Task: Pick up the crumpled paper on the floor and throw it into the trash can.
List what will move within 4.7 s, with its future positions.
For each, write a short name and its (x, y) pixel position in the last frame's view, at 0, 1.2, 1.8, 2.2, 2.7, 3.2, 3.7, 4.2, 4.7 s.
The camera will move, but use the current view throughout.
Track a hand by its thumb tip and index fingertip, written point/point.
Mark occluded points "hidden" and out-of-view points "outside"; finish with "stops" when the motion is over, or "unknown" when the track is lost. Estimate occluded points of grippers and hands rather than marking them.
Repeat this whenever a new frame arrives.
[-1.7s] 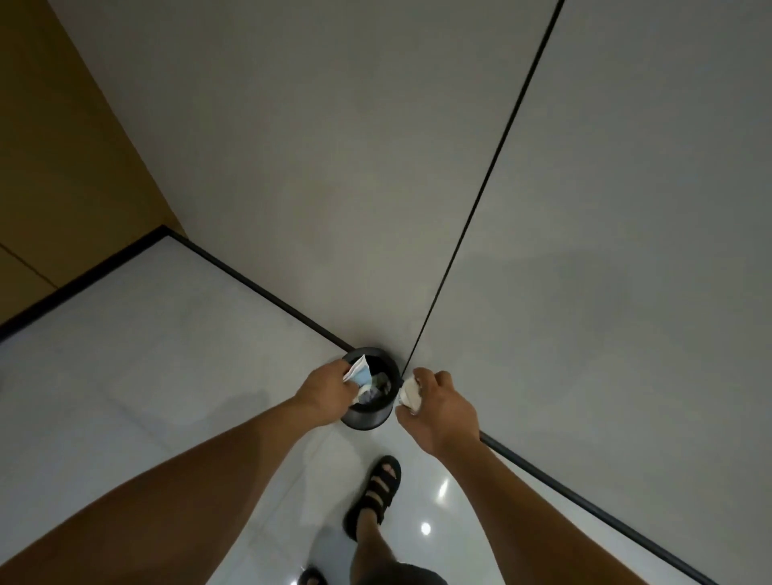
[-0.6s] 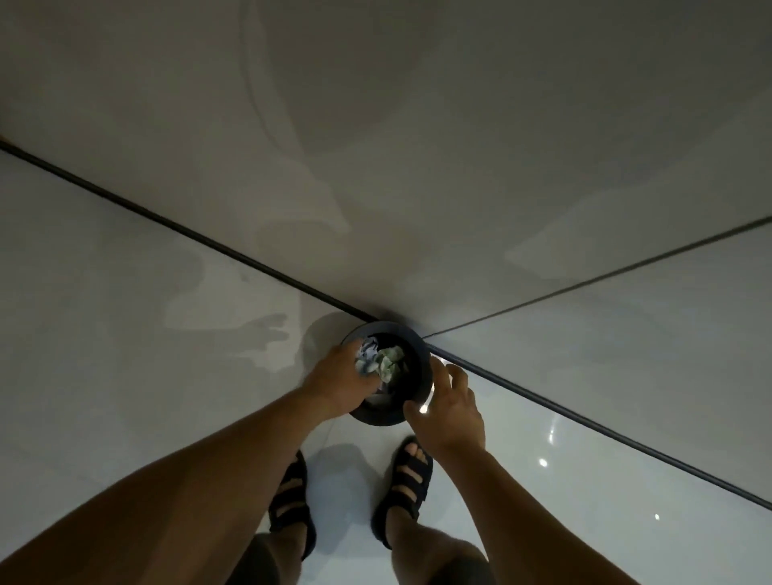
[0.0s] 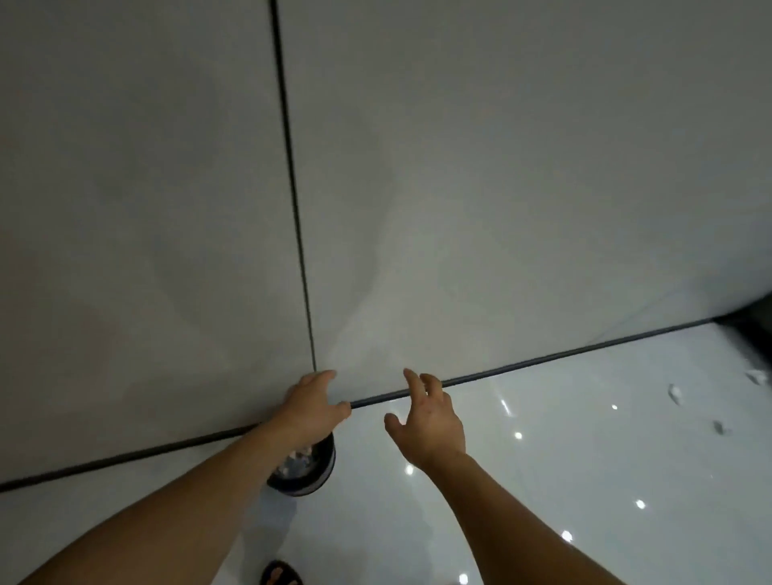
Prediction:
crumpled blue and white paper cup: (721, 427) (721, 427) (721, 427) (721, 427) (721, 427) (721, 427) (738, 410) (703, 375) (678, 370)
left hand: (348, 402)/(331, 368) outside outside outside outside (745, 399)/(730, 390) (737, 400)/(723, 395) (709, 378)/(701, 374) (682, 371)/(674, 367)
right hand: (387, 409)/(408, 365) outside outside outside outside (746, 421)/(753, 419) (732, 410)/(736, 405) (715, 395)/(718, 387) (690, 395)/(684, 389)

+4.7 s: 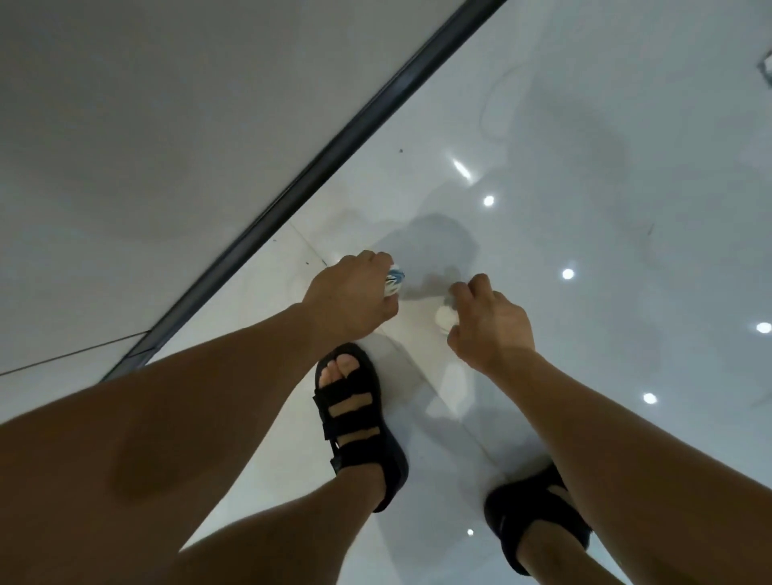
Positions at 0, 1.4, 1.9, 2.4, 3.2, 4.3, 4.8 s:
crumpled blue and white paper cup: (393, 280) hidden hidden hidden hidden outside hidden
crumpled blue and white paper cup: (448, 318) hidden hidden hidden hidden outside hidden

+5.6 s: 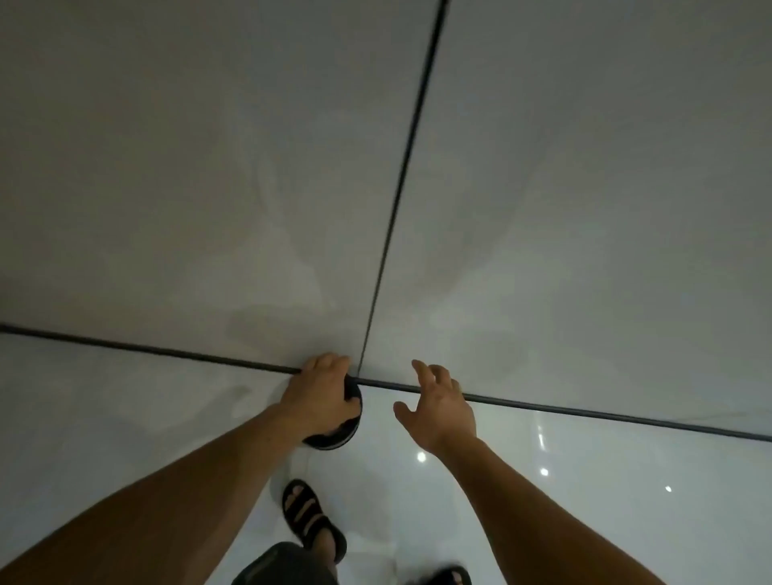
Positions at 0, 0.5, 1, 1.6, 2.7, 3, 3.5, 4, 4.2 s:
left hand: (362, 397)/(349, 353) outside/(717, 514) outside outside outside outside outside outside outside
right hand: (396, 399)/(416, 357) outside outside outside outside outside outside outside outside

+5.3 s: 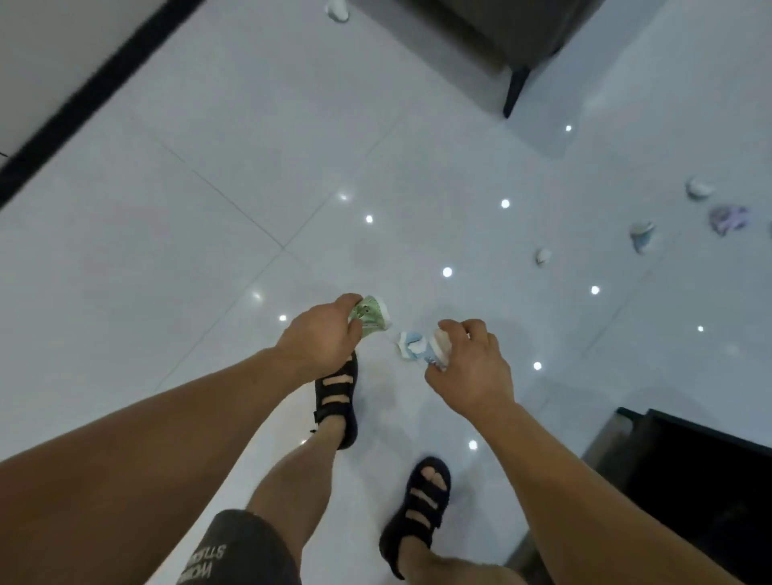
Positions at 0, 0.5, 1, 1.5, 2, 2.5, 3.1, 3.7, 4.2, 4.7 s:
crumpled green and white paper cup: (370, 315) outside hidden hidden hidden hidden outside hidden hidden hidden
crumpled blue and white paper cup: (439, 347) outside hidden hidden hidden hidden outside hidden hidden hidden
left hand: (357, 314)/(358, 293) outside unknown
right hand: (434, 363)/(443, 321) outside unknown

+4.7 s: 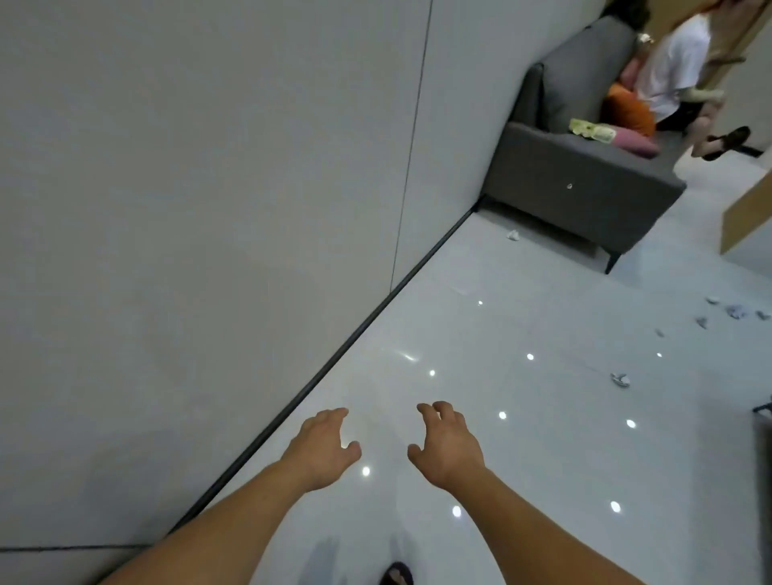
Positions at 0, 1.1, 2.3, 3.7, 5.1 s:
crumpled blue and white paper cup: (620, 380) (620, 380) (620, 380) (548, 226) (497, 208)
crumpled blue and white paper cup: (514, 235) (514, 235) (514, 235) (514, 235) (518, 201)
left hand: (359, 440)/(342, 405) (666, 272)/(657, 258) (637, 329)/(629, 324) (554, 214)/(550, 217) (501, 195)/(497, 198)
right hand: (411, 441)/(422, 400) (688, 298)/(712, 290) (640, 350)/(649, 344) (578, 225)/(581, 213) (519, 199)/(513, 194)

